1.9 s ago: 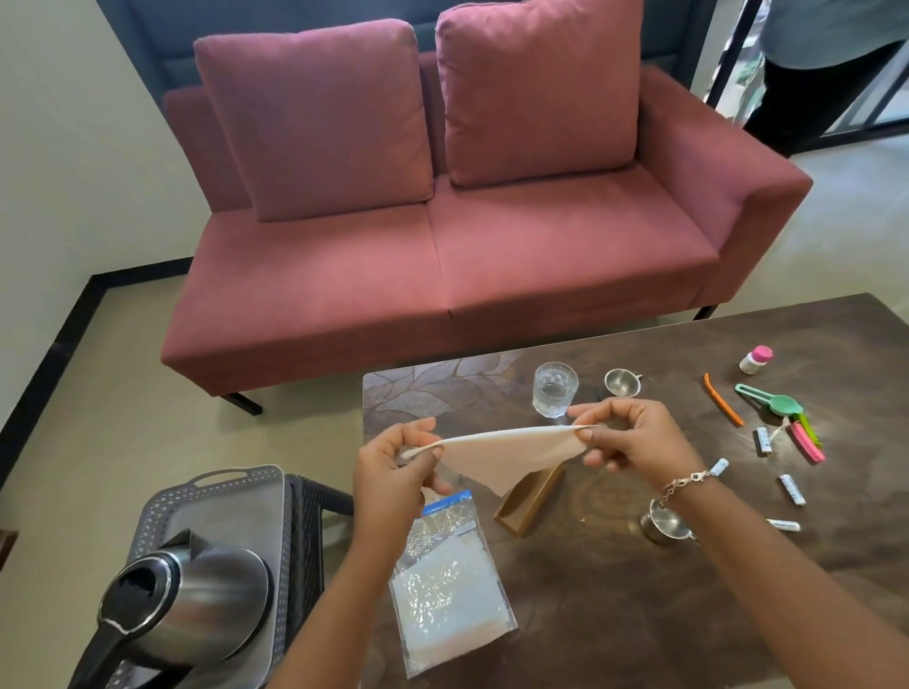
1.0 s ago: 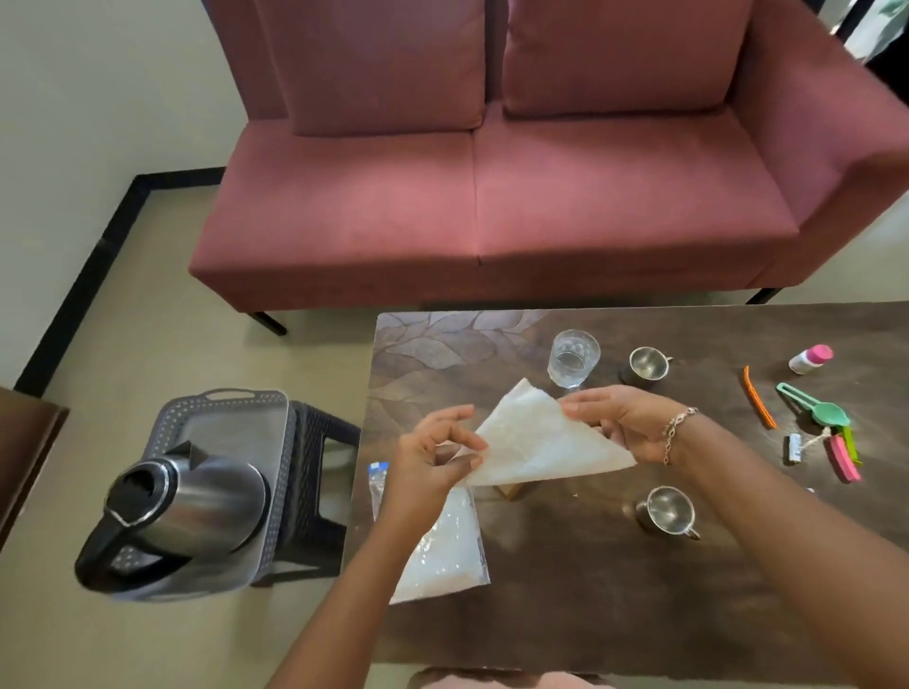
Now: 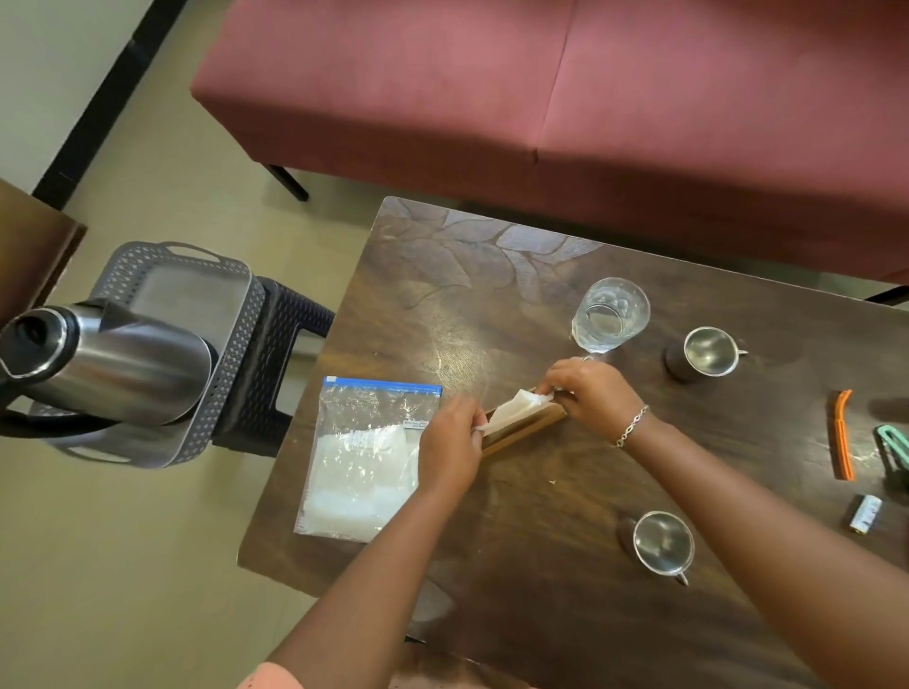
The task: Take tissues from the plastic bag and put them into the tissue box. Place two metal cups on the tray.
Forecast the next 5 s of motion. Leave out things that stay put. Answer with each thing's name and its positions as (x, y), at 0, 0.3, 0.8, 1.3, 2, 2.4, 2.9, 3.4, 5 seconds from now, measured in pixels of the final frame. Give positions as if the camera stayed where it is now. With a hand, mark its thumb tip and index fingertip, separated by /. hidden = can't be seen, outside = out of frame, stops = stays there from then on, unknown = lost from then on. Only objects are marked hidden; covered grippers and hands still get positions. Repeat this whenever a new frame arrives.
folded white tissues: (514, 412) (511, 418) (522, 412) (519, 410) (495, 262) stops
wooden tissue holder: (523, 429) (523, 429) (524, 429) (522, 426) (493, 287) stops
left hand: (472, 427)/(482, 424) (470, 422)/(479, 421) (516, 452)/(481, 402) (495, 421)/(498, 384) (468, 261)/(486, 233) (467, 259)/(488, 233) (435, 344)/(416, 297) (442, 423)/(425, 390) unknown
right hand: (559, 395)/(545, 399) (560, 417)/(540, 417) (569, 411)/(538, 372) (530, 409)/(517, 383) (502, 273)/(503, 246) (504, 271)/(506, 245) (515, 349)/(522, 307) (748, 462)/(748, 446) unknown

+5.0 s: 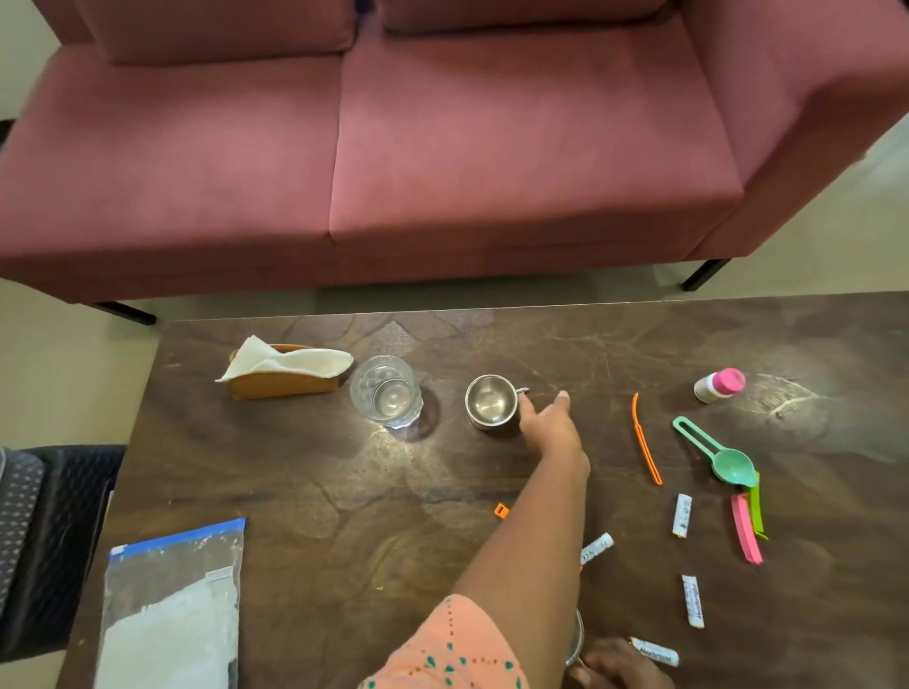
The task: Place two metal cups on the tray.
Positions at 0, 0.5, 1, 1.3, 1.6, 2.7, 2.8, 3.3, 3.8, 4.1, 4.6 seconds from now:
small metal cup: (491, 402) (491, 402) (478, 408) (466, 412) (369, 466) outside outside outside outside outside outside
small metal cup: (574, 636) (577, 615) (581, 590) (584, 569) (510, 561) outside outside outside outside outside outside

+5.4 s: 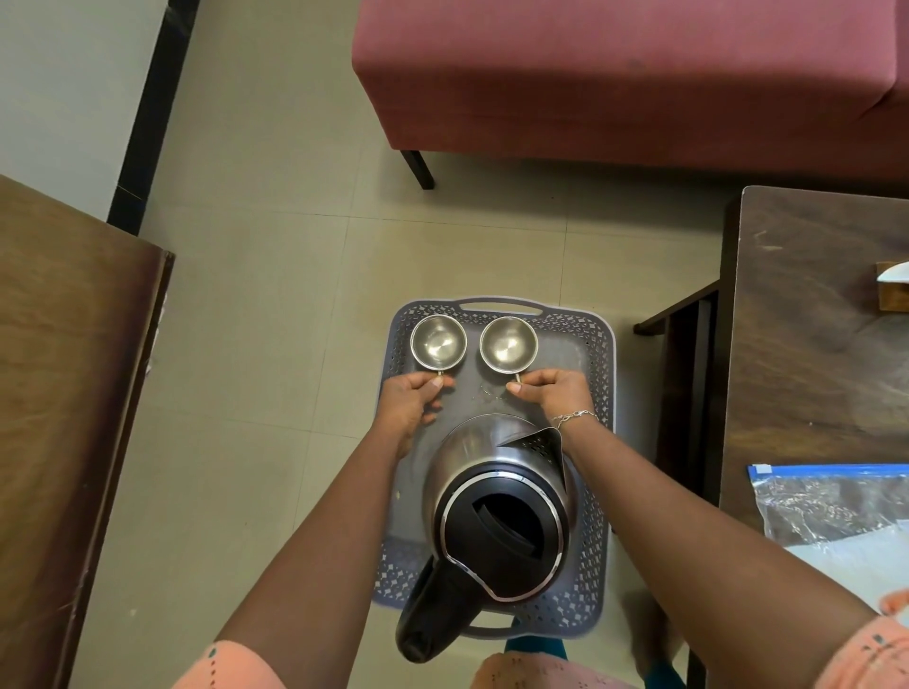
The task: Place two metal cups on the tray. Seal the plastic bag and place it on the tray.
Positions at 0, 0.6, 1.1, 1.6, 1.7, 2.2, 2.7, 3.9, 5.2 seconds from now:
clear zip bag with blue seal: (845, 533) (845, 533) (845, 533) (858, 583) (872, 588) outside hidden hidden hidden
left hand: (441, 382)/(453, 381) (419, 401)/(413, 392) (809, 446)/(795, 439) (766, 492)/(759, 486) (779, 491)/(788, 500) outside unknown
right hand: (505, 390)/(517, 385) (612, 402)/(613, 387) outside/(904, 467) outside outside outside unknown

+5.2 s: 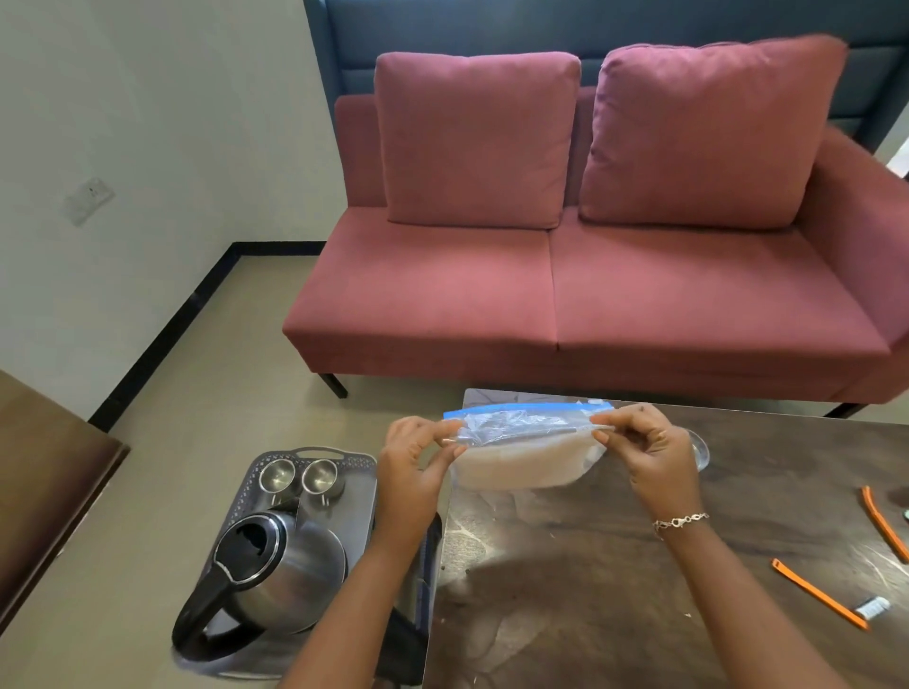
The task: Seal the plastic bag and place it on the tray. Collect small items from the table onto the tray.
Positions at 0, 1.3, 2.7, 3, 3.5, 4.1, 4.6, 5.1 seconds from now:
clear zip bag with blue seal: (525, 448) (247, 447) (213, 551) (191, 541) (199, 546) stops
left hand: (457, 441)/(465, 433) (170, 458)/(167, 463) (167, 582)/(160, 587) (167, 537)/(166, 537) (357, 510)/(353, 499) (635, 641)/(613, 602) (585, 664)/(563, 643) outside/(608, 669)
right hand: (591, 435)/(588, 415) (304, 391)/(293, 395) (247, 487)/(226, 493) (299, 465)/(279, 454) (479, 504)/(465, 484) (823, 646)/(795, 609) outside outside

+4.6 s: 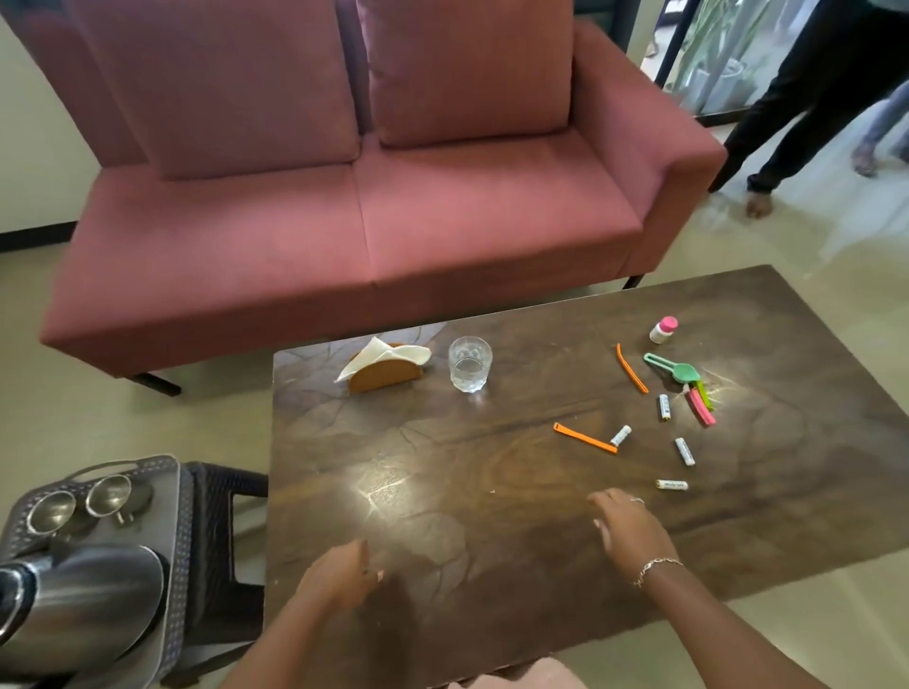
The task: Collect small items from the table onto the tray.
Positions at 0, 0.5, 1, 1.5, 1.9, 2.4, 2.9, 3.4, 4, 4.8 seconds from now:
small white battery: (672, 486) (672, 486) (672, 486) (672, 486) (645, 474) (609, 459) (369, 508) (144, 544) (166, 491) (161, 493)
small white battery: (685, 452) (685, 452) (685, 452) (685, 448) (672, 443) (654, 440) (457, 480) (219, 509) (164, 468) (167, 482)
left hand: (380, 571)/(367, 561) (434, 577)/(419, 563) (602, 463)/(593, 453) (664, 494)/(665, 485) (671, 487)/(668, 477) (603, 457)/(601, 460) (371, 509)/(374, 494) (141, 542)/(142, 539) (158, 496)/(160, 494) (136, 510)/(165, 500)
right hand: (598, 522)/(591, 503) (650, 533)/(633, 516) (747, 495)/(729, 488) (691, 447)/(687, 438) (674, 447)/(670, 431) (651, 448)/(645, 436) (466, 494)/(456, 480) (214, 511)/(206, 506) (170, 477)/(163, 460) (159, 496)/(162, 493)

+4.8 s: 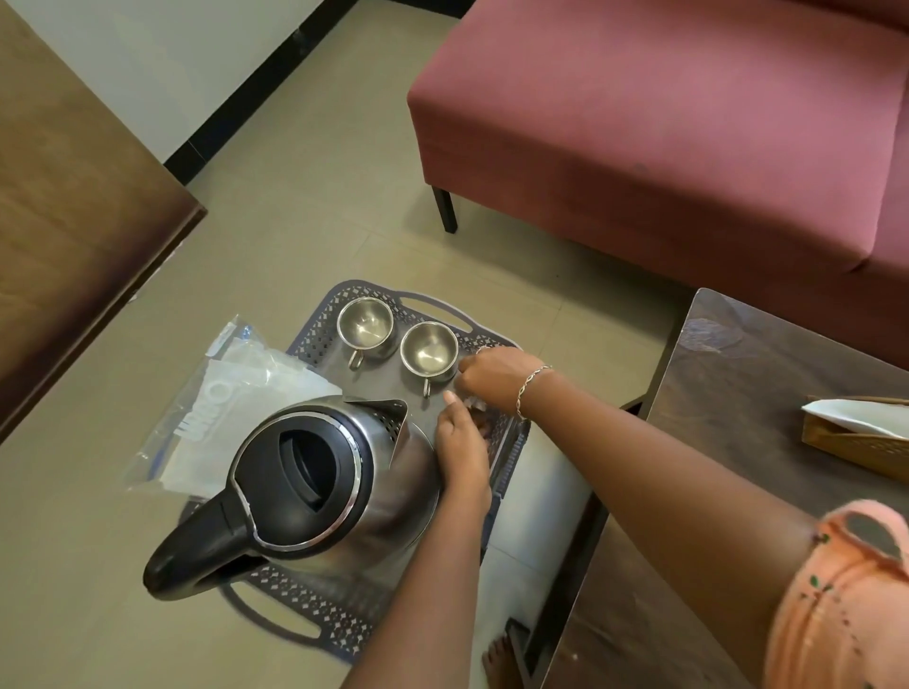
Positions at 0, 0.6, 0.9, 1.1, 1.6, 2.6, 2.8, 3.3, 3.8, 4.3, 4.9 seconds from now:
small white battery: outside outside outside outside outside hidden hidden outside (874, 685) (510, 417) hidden
small white battery: outside outside outside outside outside outside outside outside outside (746, 570) (671, 524)
left hand: (449, 393)/(474, 396) (450, 386)/(483, 404) (542, 437)/(514, 424) (714, 573)/(651, 521) outside outside outside outside (869, 685)/(867, 660) (509, 430)/(505, 404) (487, 386)/(486, 382)
right hand: (475, 389)/(472, 383) (541, 381)/(517, 369) (694, 464)/(669, 433) (855, 576)/(817, 540) outside outside outside outside outside (755, 582)/(732, 560) (675, 527)/(656, 512)

